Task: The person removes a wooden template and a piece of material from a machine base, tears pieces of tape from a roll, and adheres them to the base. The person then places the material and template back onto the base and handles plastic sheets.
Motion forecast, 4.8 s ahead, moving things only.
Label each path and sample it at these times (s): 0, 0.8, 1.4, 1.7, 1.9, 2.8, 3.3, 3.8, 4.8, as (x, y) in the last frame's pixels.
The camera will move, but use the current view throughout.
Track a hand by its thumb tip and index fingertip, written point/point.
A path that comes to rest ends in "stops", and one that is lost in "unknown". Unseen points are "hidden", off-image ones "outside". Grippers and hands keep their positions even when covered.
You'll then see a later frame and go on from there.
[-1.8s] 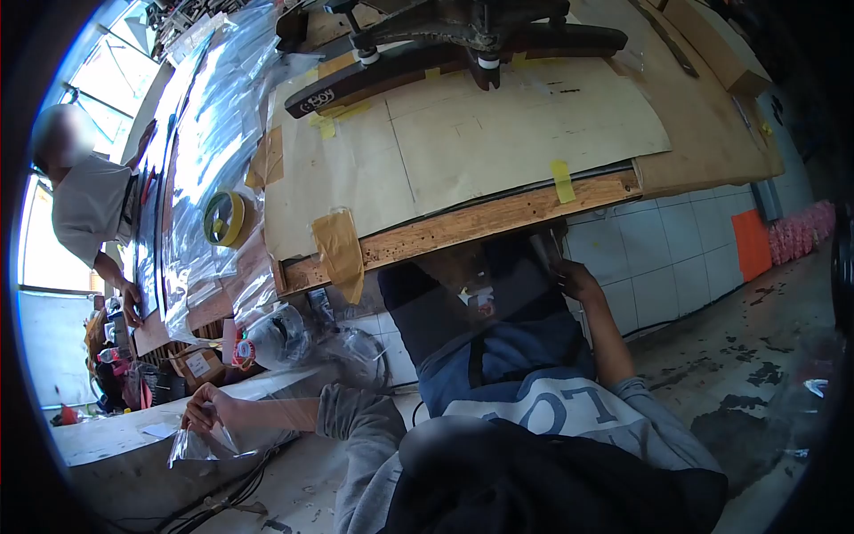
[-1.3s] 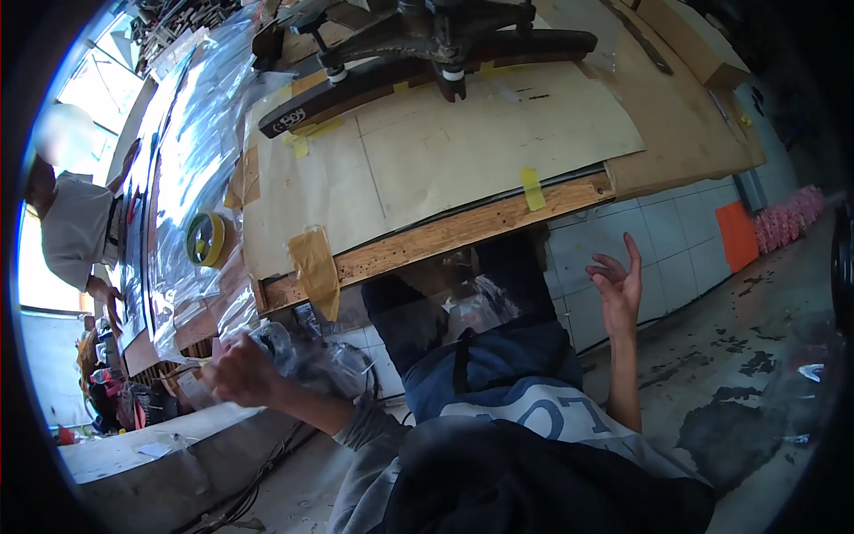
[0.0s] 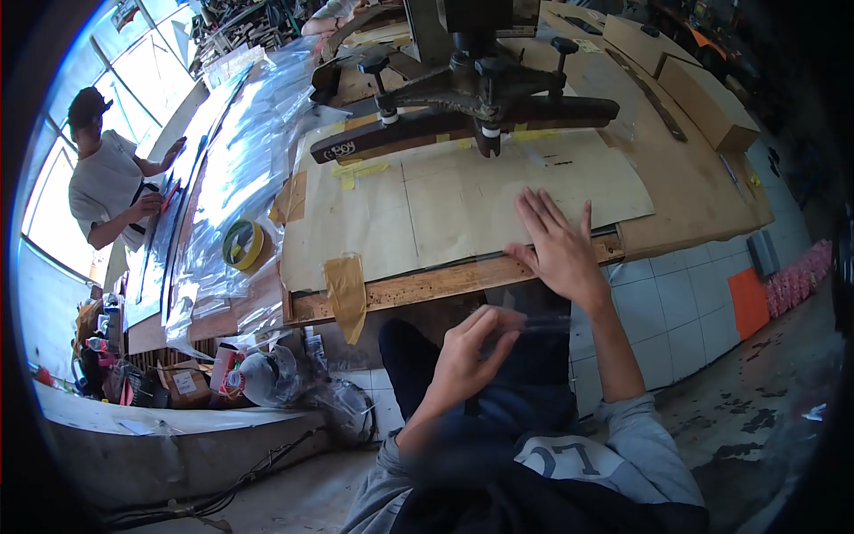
clear plastic sheet: (536, 344) (539, 351) (545, 344) (537, 343) (523, 340) (517, 330) (518, 326) (514, 324) (458, 312)
left hand: (515, 335)/(516, 325) (512, 326)/(518, 319) (516, 320)/(522, 312) (505, 318)/(511, 311) (503, 319)/(505, 312) (486, 324)/(488, 319) (484, 325)/(485, 321) (484, 324)/(486, 321) (416, 295)/(416, 289)
right hand: (508, 248)/(522, 197) (496, 200)/(509, 162) (494, 198)/(509, 160) (497, 198)/(511, 159) stops

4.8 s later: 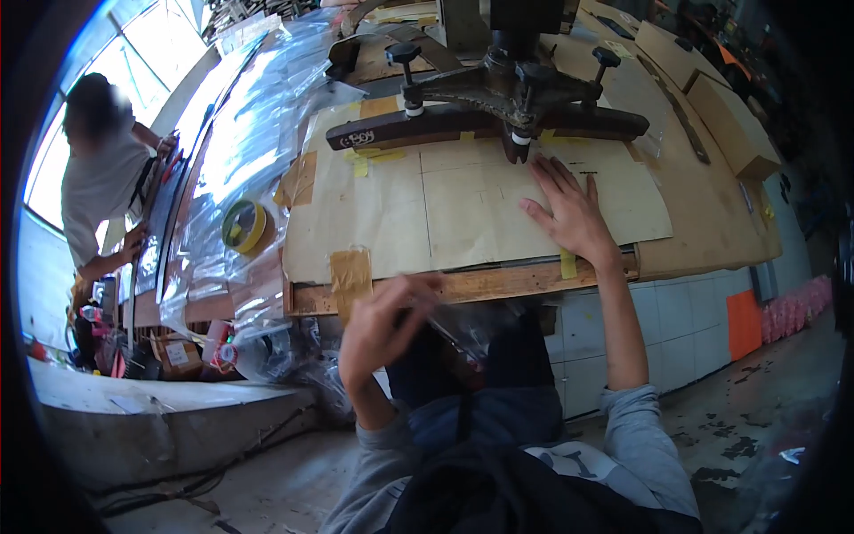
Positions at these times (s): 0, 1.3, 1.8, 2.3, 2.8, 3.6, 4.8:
clear plastic sheet: (470, 324) (395, 270) (394, 270) (394, 271) (396, 275) (396, 275) (494, 364)
left hand: (427, 303)/(429, 297) (371, 280)/(364, 280) (367, 283)/(359, 281) (368, 288)/(359, 286) (366, 288)/(360, 289) (367, 288)/(360, 288) (471, 350)/(471, 342)
right hand: (523, 204)/(537, 165) (582, 228)/(581, 233) (579, 227)/(579, 235) (581, 227)/(578, 236) (579, 228)/(577, 235) (579, 227)/(577, 234) (542, 266)/(549, 258)

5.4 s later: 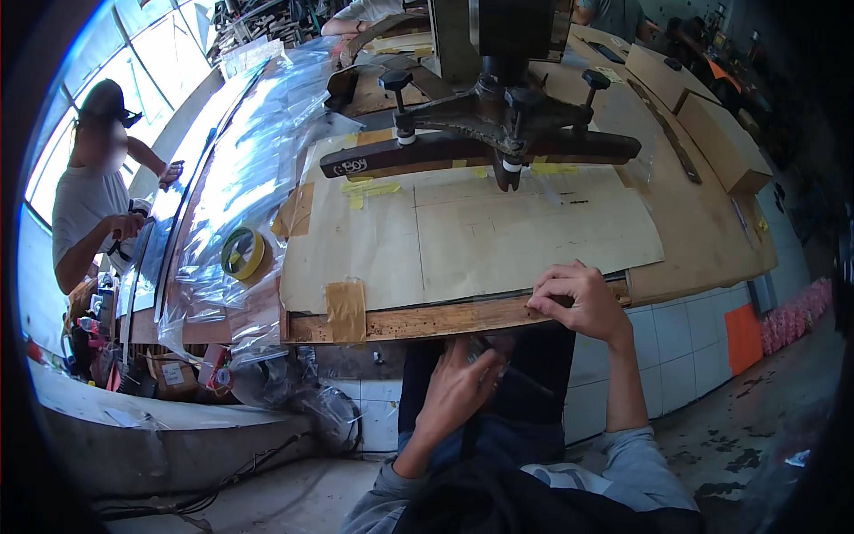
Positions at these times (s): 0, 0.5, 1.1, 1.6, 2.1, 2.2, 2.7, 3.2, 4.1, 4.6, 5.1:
clear plastic sheet: (496, 363) (519, 422) (524, 414) (505, 405) (491, 410) (485, 415) (487, 434) (492, 433) (526, 368) (522, 362) (520, 355)
small clear plastic film piece: (542, 199) (542, 199) (523, 268) (515, 190) (483, 161) (483, 160) (497, 165) (519, 181) hidden hidden hidden
left hand: (496, 362)/(492, 353) (495, 402)/(496, 400) (498, 405)/(500, 407) (470, 393)/(472, 389) (449, 396)/(451, 391) (446, 398)/(449, 395) (448, 413)/(452, 409) (457, 410)/(461, 409) (504, 343)/(511, 342) (498, 334)/(506, 324) (493, 334)/(498, 333)
right hand: (532, 306)/(536, 304) (527, 257)/(529, 222) (542, 276)/(537, 263) (550, 191)/(540, 193) (541, 160)/(525, 169) (539, 163)/(524, 169) (535, 169)/(535, 167) (536, 163)/(534, 172) (512, 252)/(521, 223) (508, 242)/(516, 212) (507, 242)/(517, 210)

